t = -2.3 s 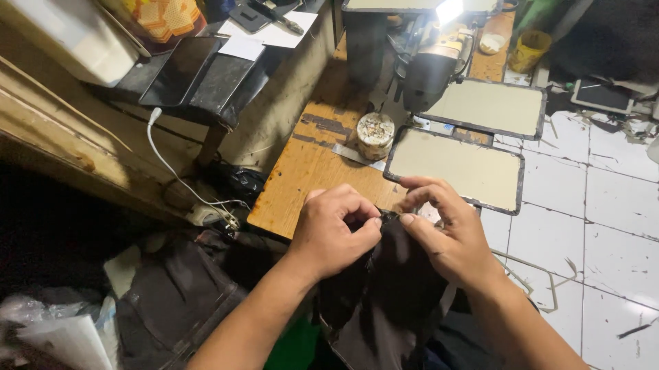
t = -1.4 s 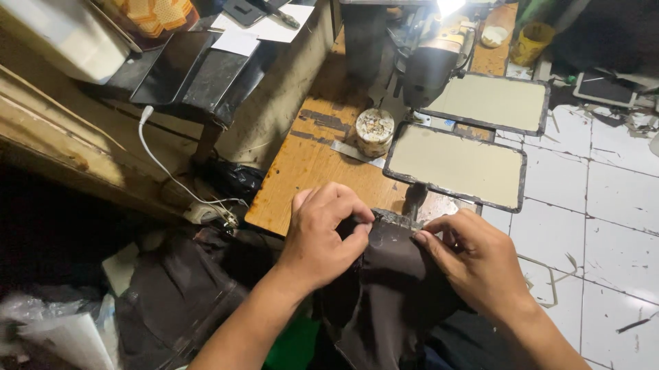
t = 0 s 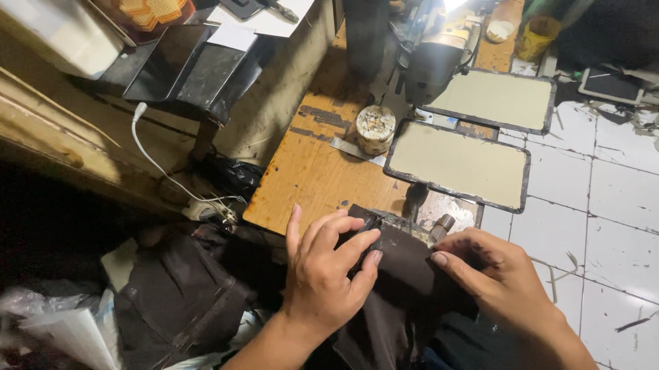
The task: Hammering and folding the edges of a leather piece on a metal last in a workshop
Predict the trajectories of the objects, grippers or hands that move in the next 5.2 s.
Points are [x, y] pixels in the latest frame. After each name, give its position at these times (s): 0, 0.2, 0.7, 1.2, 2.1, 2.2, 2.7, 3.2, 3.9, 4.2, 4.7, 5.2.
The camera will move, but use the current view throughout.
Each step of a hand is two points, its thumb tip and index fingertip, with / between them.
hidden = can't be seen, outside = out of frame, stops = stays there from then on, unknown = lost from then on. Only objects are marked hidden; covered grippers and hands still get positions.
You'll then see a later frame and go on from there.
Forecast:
dark brown leather piece: [396, 293] [399, 293] [401, 295] [411, 287] [403, 289] [399, 291] [392, 290] [394, 290] [393, 291] [400, 293] [403, 295] [395, 280]
wooden-handled hammer: [444, 228] [444, 228] [444, 228] [464, 254] [498, 254] [452, 246] [419, 240] [422, 242] [417, 243] [424, 237] [431, 234] [488, 222]
left hand: [376, 253]/[377, 237] [377, 253]/[378, 235] [377, 254]/[383, 229] [376, 254]/[382, 225] [374, 252]/[378, 233] [378, 252]/[375, 233] [374, 251]/[374, 233] [382, 258]/[374, 241] [380, 262]/[372, 242] [383, 263]/[374, 243] [384, 265]/[373, 248] [341, 237]/[348, 214]
right hand: [437, 259]/[436, 255] [434, 259]/[434, 252] [440, 269]/[437, 259] [472, 273]/[485, 263] [495, 285]/[529, 247] [464, 279]/[476, 243] [437, 272]/[435, 236] [439, 275]/[440, 237] [442, 277]/[438, 239] [444, 271]/[439, 231] [450, 273]/[448, 231] [500, 237]/[500, 243]

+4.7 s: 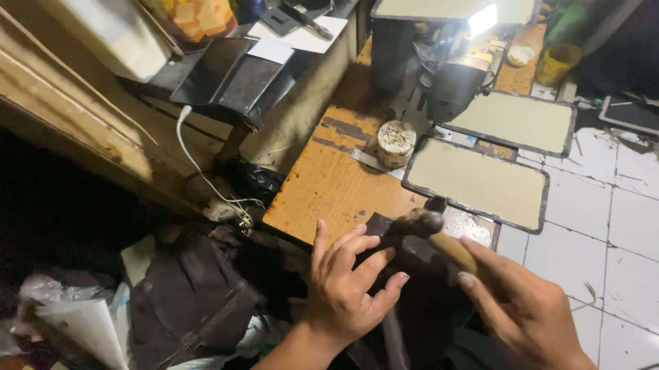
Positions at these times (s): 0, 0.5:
dark brown leather piece: [420, 300] [414, 284]
wooden-handled hammer: [449, 245] [503, 240]
left hand: [403, 270]/[393, 253] [364, 239]/[370, 219]
right hand: [467, 283]/[466, 242] [516, 255]/[516, 261]

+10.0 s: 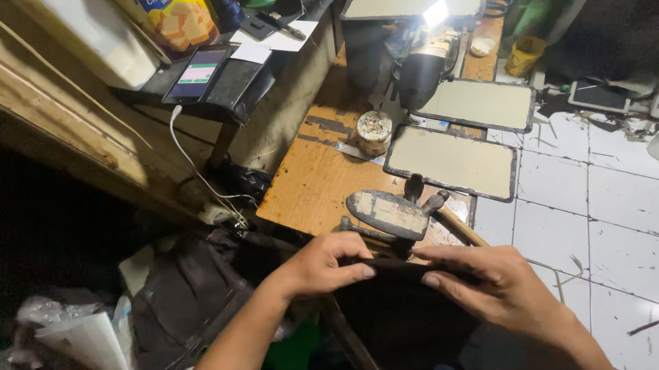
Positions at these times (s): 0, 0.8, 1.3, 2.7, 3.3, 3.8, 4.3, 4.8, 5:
dark brown leather piece: [402, 308] [410, 354] [453, 354] [380, 293] [370, 284] [377, 289] stops
left hand: [372, 272]/[370, 268] [416, 289]/[450, 283] [395, 300]/[393, 294] [372, 248]/[375, 223] [376, 237]/[377, 214] [381, 246]/[386, 222] [379, 239]/[385, 217] [384, 235]/[386, 215] [386, 237]/[387, 217]
right hand: [431, 282]/[417, 254] [467, 346]/[489, 340] [529, 316]/[521, 319] [411, 227]/[409, 230] [390, 243]/[393, 232] [404, 240]/[407, 232] [406, 235]/[411, 228] [398, 257]/[406, 247] [398, 256]/[406, 249]

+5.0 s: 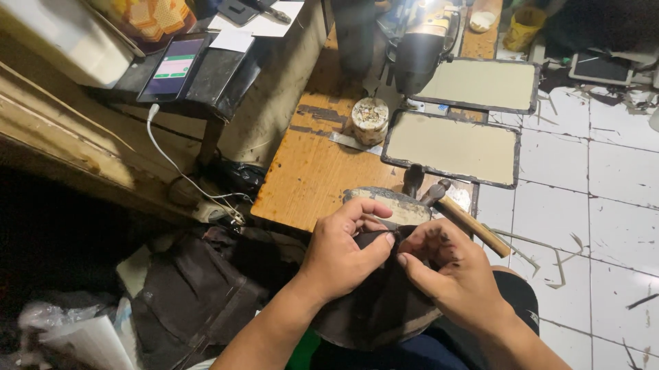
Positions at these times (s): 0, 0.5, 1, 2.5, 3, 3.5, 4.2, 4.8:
dark brown leather piece: [379, 296] [380, 296] [386, 304] [383, 309] [389, 312] [394, 312] [393, 317] [391, 322]
left hand: [388, 238]/[389, 216] [385, 238]/[376, 227] [385, 255]/[389, 250] [384, 263]/[387, 258] [385, 264]/[387, 263] [393, 260]/[390, 266] [390, 266]/[391, 265] [389, 267]/[389, 267]
right hand: [401, 256]/[410, 249] [406, 254]/[416, 246] [399, 255]/[417, 252] [401, 263]/[413, 260] [404, 264]/[412, 263] [409, 267]/[414, 258] [414, 267]/[431, 264] [407, 273]/[420, 269]

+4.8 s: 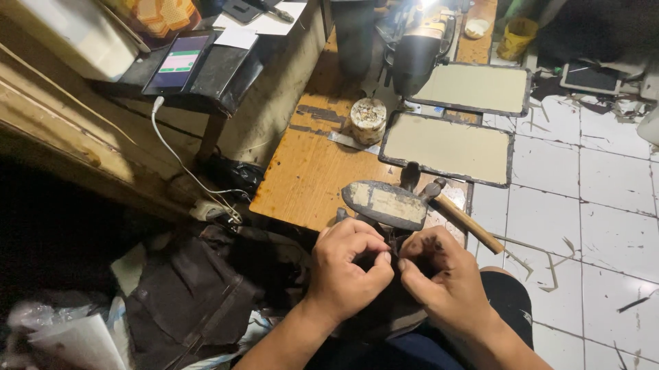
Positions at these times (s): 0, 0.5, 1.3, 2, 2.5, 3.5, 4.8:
left hand: [384, 254]/[385, 253] [385, 254]/[388, 255] [389, 253]/[390, 247] [385, 250]/[382, 256] [391, 258]/[388, 249] [391, 259]/[387, 254] [387, 291]/[403, 260]
right hand: [402, 260]/[414, 256] [410, 253]/[416, 249] [406, 256]/[416, 252] [407, 258]/[416, 257] [405, 261]/[417, 257] [414, 253]/[421, 256] [417, 282]/[417, 284]

